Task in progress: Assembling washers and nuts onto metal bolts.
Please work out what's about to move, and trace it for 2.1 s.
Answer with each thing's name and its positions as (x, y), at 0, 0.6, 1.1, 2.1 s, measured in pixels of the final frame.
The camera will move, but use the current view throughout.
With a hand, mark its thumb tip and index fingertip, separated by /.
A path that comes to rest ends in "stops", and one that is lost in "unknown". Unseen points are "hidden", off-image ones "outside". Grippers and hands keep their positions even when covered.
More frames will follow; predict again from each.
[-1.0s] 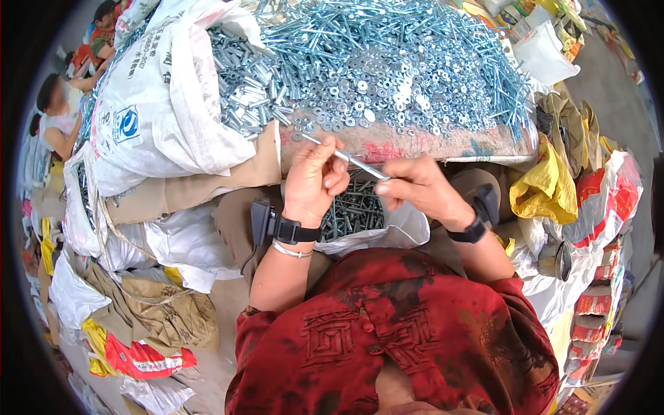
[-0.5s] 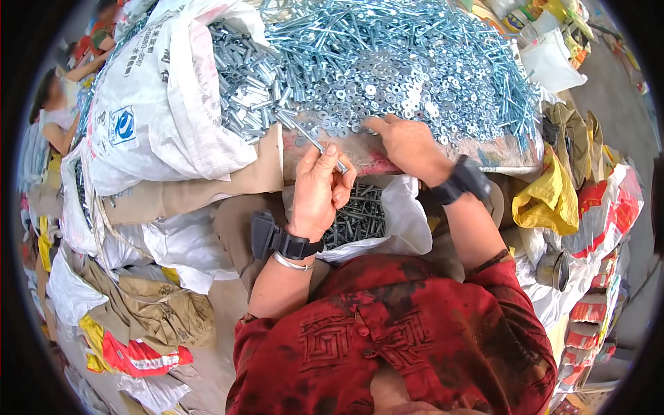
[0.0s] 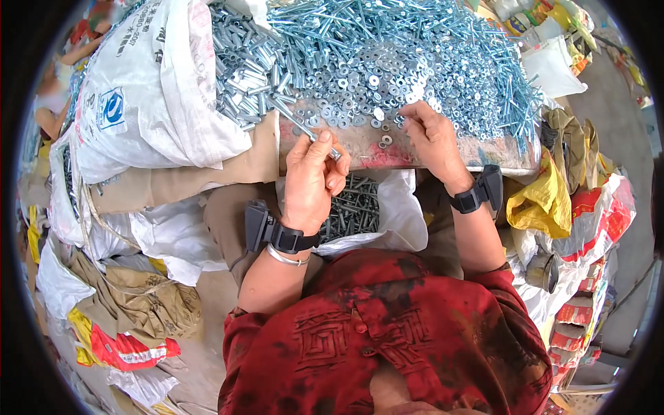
long silver bolt with sleeve: (310, 134) (332, 140) (334, 135) (404, 170)
left hand: (323, 131)/(334, 142) (348, 140)/(352, 153) (354, 144)/(355, 158) (390, 197)/(383, 192)
right hand: (410, 126)/(403, 120) (387, 128)/(387, 123) (384, 141)/(392, 134) (457, 133)/(457, 125)

